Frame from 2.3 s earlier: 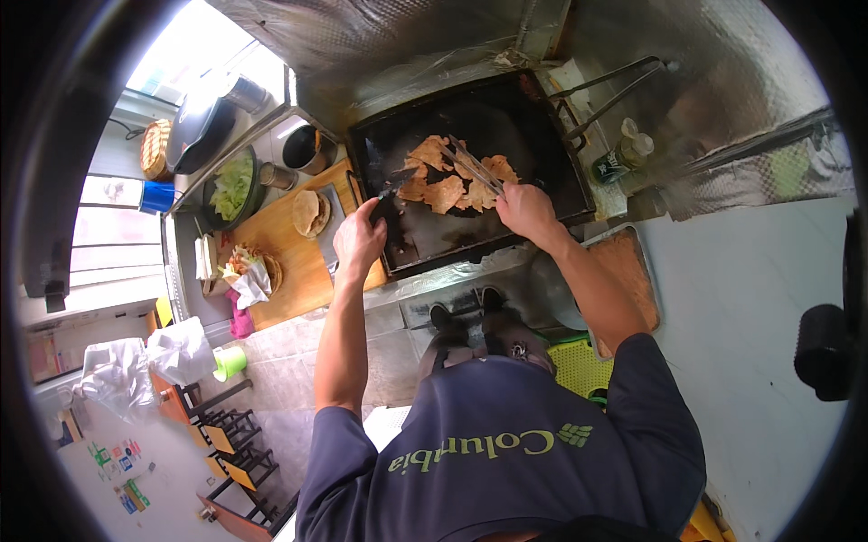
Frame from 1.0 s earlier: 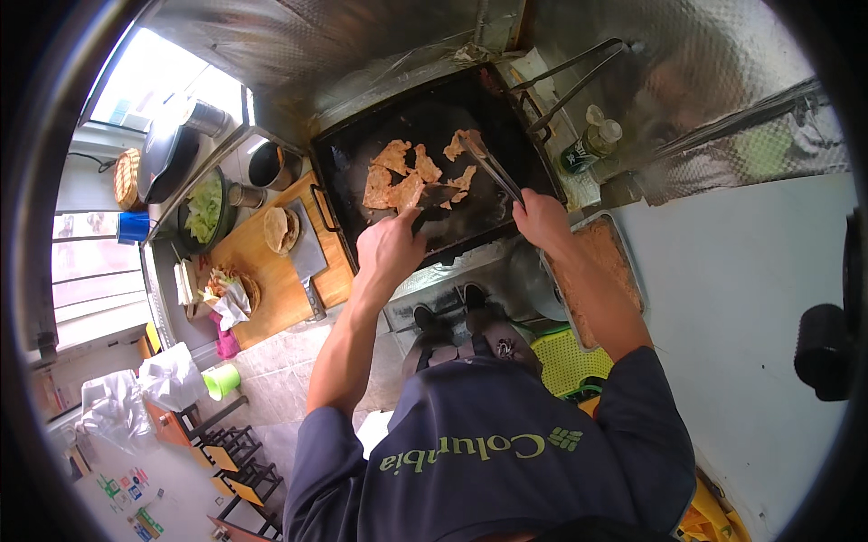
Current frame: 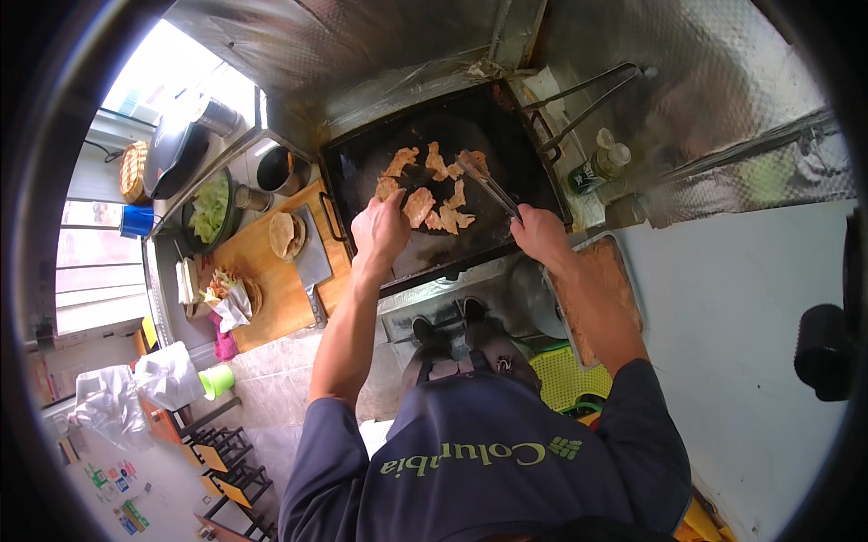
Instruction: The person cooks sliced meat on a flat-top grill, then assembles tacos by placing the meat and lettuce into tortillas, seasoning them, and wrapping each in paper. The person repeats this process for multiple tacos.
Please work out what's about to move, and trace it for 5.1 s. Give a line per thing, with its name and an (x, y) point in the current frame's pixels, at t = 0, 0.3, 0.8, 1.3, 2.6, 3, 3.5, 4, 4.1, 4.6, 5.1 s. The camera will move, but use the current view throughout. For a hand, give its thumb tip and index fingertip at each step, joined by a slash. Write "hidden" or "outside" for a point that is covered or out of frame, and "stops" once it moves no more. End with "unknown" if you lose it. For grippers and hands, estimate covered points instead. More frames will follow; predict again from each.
metal tongs: (490, 186) (500, 190) (459, 211) (488, 194) (497, 190) (525, 215) (547, 242) (543, 243) (546, 245) (574, 268) (574, 266)
green-handled metal spatula: (406, 184) (407, 186) (392, 221) (395, 225) (384, 248) (408, 198) (436, 146) (455, 158) (458, 160) (478, 173) (447, 204)
left hand: (402, 215)/(404, 193) (391, 219)/(397, 197) (364, 259)/(373, 234) (372, 266)/(378, 237) (369, 287)/(370, 260) (327, 157)/(346, 145) (425, 138)/(426, 123) (430, 127)/(428, 112) (433, 133)/(431, 118) (460, 173)/(475, 158) (403, 206)/(439, 200)
right hand: (516, 218)/(524, 220) (520, 222)/(529, 225) (488, 245)/(498, 246) (515, 229)/(524, 230) (523, 218)/(533, 217) (547, 256)/(555, 256) (560, 290)/(565, 288) (558, 294)/(561, 295) (560, 298)/(562, 299) (572, 313)/(569, 315) (575, 314)/(570, 318)

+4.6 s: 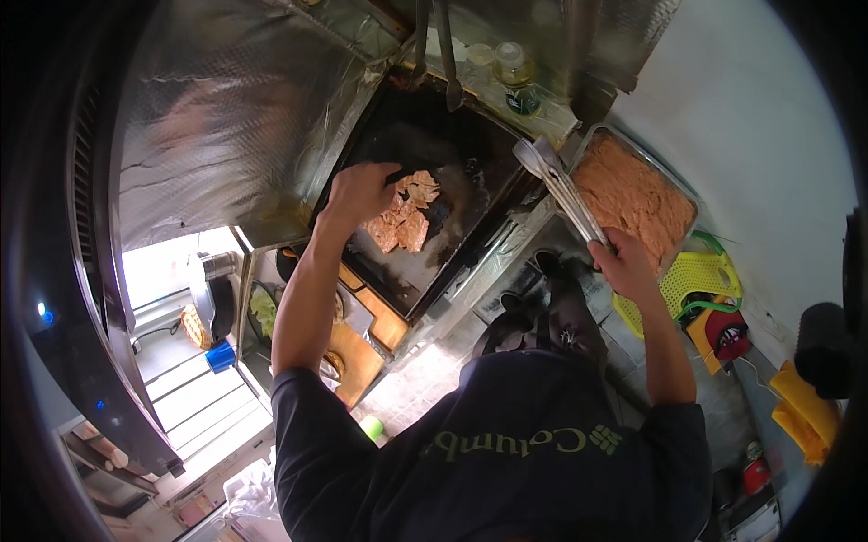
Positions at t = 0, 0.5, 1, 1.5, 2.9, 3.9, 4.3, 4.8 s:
metal tongs: (566, 194) (562, 193) (539, 197) (524, 197) (512, 200) (467, 238) (452, 249) (453, 179)
green-handled metal spatula: (418, 169) (412, 212) (410, 189) (408, 185) (392, 190) (401, 265) (398, 261) (412, 228)
left hand: (400, 183)/(407, 159) (377, 242)/(403, 216) (406, 244)/(396, 216) (407, 234)/(397, 204) (400, 238)/(381, 214) (412, 314)/(396, 290) (409, 311)/(392, 287) (418, 282)/(405, 255)
right hand: (588, 244)/(592, 244) (590, 244)/(592, 248) (576, 242)/(581, 247) (564, 241)/(571, 245) (555, 238)/(563, 247) (505, 257)/(515, 259) (496, 263)/(502, 253) (489, 199)/(500, 191)

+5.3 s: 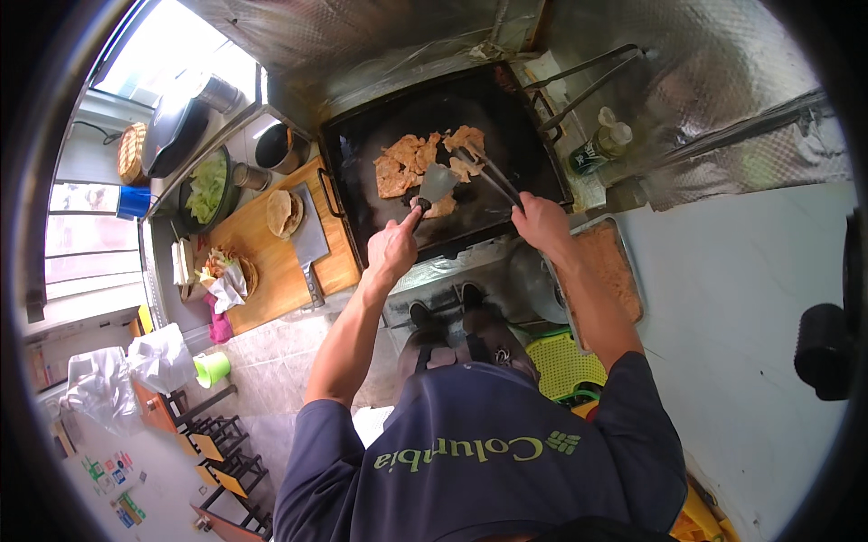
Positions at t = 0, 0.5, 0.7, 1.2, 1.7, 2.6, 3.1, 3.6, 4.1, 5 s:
metal tongs: (491, 175) (489, 186) (492, 206) (506, 162) (505, 180) (432, 156) (483, 227) (440, 188) (479, 169) (409, 202)
green-handled metal spatula: (431, 191) (410, 192) (407, 191) (421, 187) (426, 159) (368, 228) stops
batch of sliced meat: (429, 165) (429, 166) (432, 166) (428, 168) (429, 168) (426, 171) (426, 172) (423, 166) (413, 170) (406, 170)
left hand: (409, 237)/(417, 205) (389, 243)/(394, 209) (388, 244)/(390, 208) (403, 238)/(405, 205) (414, 201)/(416, 174) (444, 281)/(444, 273) (455, 256)/(462, 253) (456, 274)/(458, 271) (377, 266)/(362, 264) (363, 256)/(367, 262)
right hand: (516, 209)/(526, 209) (524, 219)/(528, 214) (528, 230)/(533, 224) (523, 191)/(529, 194) (530, 211)/(541, 211) (468, 183)/(475, 182) (512, 257)/(520, 261) (465, 206)/(469, 217) (503, 198)/(505, 209) (436, 233)/(449, 235)

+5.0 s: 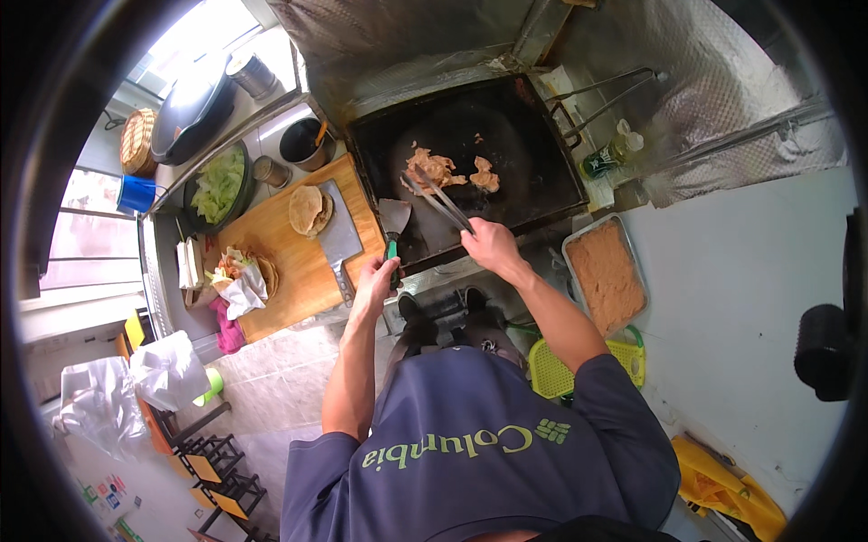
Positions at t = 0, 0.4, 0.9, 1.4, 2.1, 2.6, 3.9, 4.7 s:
metal tongs: (441, 202) (500, 199) (492, 201) (473, 192) (443, 186) (463, 194) (455, 208) (352, 252)
green-handled metal spatula: (393, 230) (402, 230) (403, 208) (402, 201) (408, 237) stops
batch of sliced meat: (439, 171) (432, 174) (432, 170) (430, 170) (420, 162) (432, 158) (422, 175) (319, 240)
split round flatbread: (311, 210) (311, 210) (311, 210) (311, 210) (311, 210) (307, 207) (312, 240) (303, 241)
left hand: (395, 256)/(397, 263) (395, 264)/(395, 272) (404, 247)/(401, 247) (404, 235)/(403, 240) (381, 262)/(372, 252) (320, 205)/(308, 196) (298, 245)/(301, 237) (302, 243)/(303, 238)
right hand: (469, 231)/(479, 234) (519, 233)/(520, 244) (506, 233)/(510, 238) (496, 227)/(497, 240) (460, 214)/(461, 225) (484, 231)/(493, 239) (480, 241)/(488, 248) (382, 274)/(391, 285)

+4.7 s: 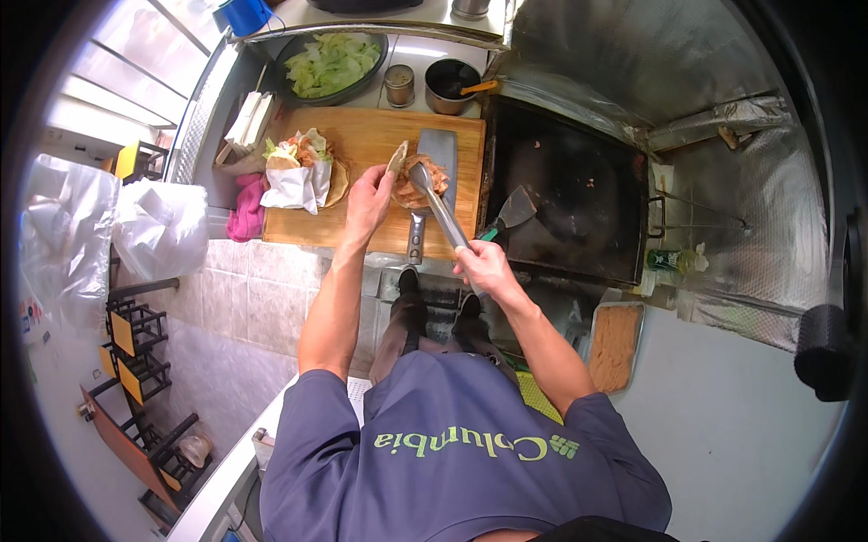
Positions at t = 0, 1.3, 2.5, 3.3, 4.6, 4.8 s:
split round flatbread: (407, 172) (416, 200) hidden (404, 171) stops
steel seasoning shaker: (399, 87) (444, 129) (465, 151) (475, 179) (466, 180) (481, 174)
left hand: (389, 172)/(388, 167) (452, 142)/(429, 95) unknown
right hand: (460, 249)/(459, 263) (515, 179)/(510, 168) (493, 133)/(484, 141) (492, 164)/(497, 162) (479, 164)/(491, 162) (506, 157)/(506, 162)

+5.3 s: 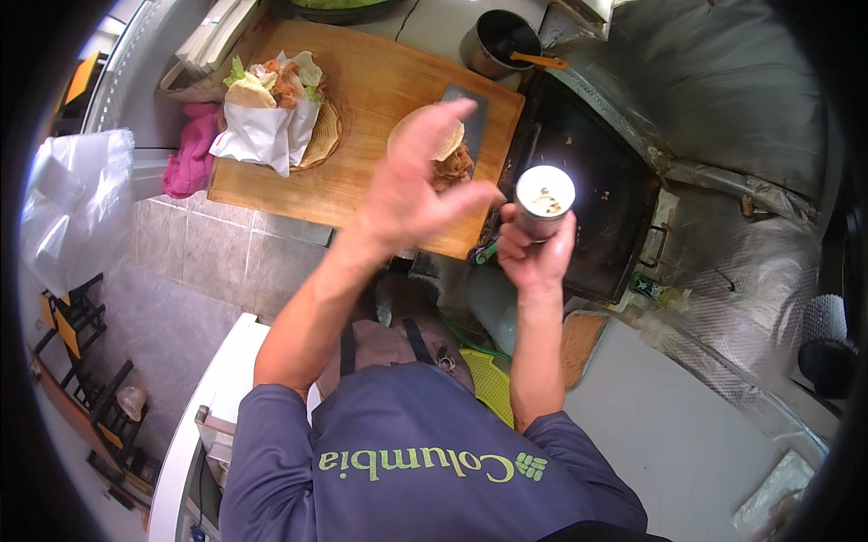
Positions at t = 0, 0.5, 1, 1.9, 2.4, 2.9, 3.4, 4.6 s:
metal tongs: hidden (545, 215) (534, 214) (463, 210) (478, 216) (472, 202) (595, 250) outside
batch of sliced meat: (453, 165) (453, 165) (453, 165) (435, 150) (432, 149) (430, 150) (436, 161) (436, 161)
steel seasoning shaker: (544, 202) (450, 7) (440, 27) stops
left hand: (490, 190)/(471, 116) (465, 23)/outside (418, 150)/(405, 121) (397, 141)/(390, 128) (395, 141)/(388, 127) (399, 141)/(391, 125) (398, 143)/(392, 127) (366, 213)/(368, 197)
right hand: (564, 199)/(526, 192) (534, 251)/(557, 245) (540, 275)/(547, 258) (506, 273)/(504, 246) (510, 287)/(513, 257) (505, 270)/(503, 244) (564, 290)/(564, 291) (460, 26)/(478, 39)

